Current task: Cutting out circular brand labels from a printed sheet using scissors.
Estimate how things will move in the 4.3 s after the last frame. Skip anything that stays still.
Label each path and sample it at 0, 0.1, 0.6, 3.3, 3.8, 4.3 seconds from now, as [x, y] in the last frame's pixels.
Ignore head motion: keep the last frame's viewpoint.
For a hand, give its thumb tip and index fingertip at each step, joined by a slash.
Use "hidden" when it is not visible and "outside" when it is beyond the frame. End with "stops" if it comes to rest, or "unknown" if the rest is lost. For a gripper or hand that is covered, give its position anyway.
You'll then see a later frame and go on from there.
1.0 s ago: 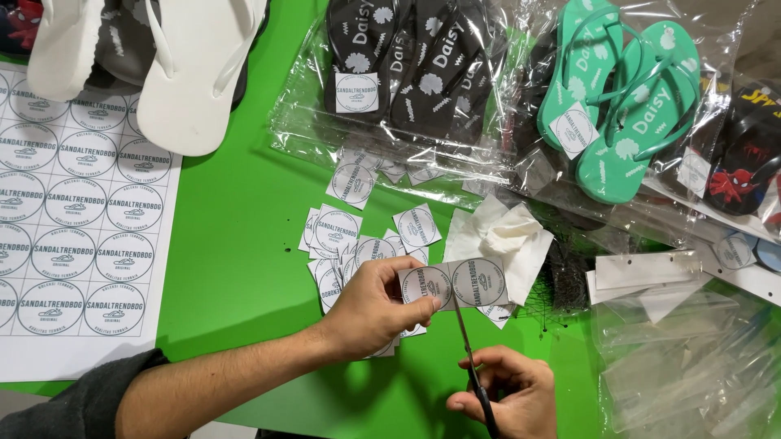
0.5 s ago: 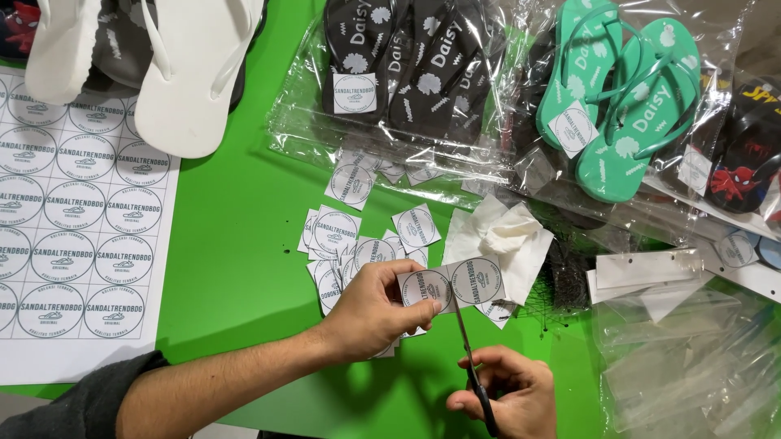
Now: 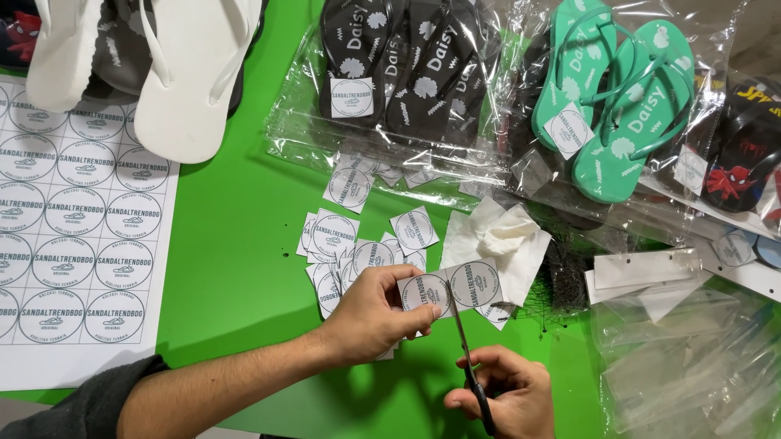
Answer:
black-handled scissors: [469, 368] [469, 368] [469, 370] [475, 328] [479, 321] [478, 316]
paper label with round logo: [423, 295] [424, 295] [425, 300] [395, 270] stops
paper label with round logo: [475, 284] [474, 284] [474, 289] [451, 284] stops
left hand: [442, 309]/[438, 303] [441, 309]/[438, 303] [445, 314]/[440, 307] [285, 272]/[293, 261] unknown
right hand: [446, 403]/[463, 365] [446, 403]/[464, 366] [445, 403]/[466, 366] [466, 365]/[473, 336] [465, 351]/[489, 315] [458, 348]/[495, 346]

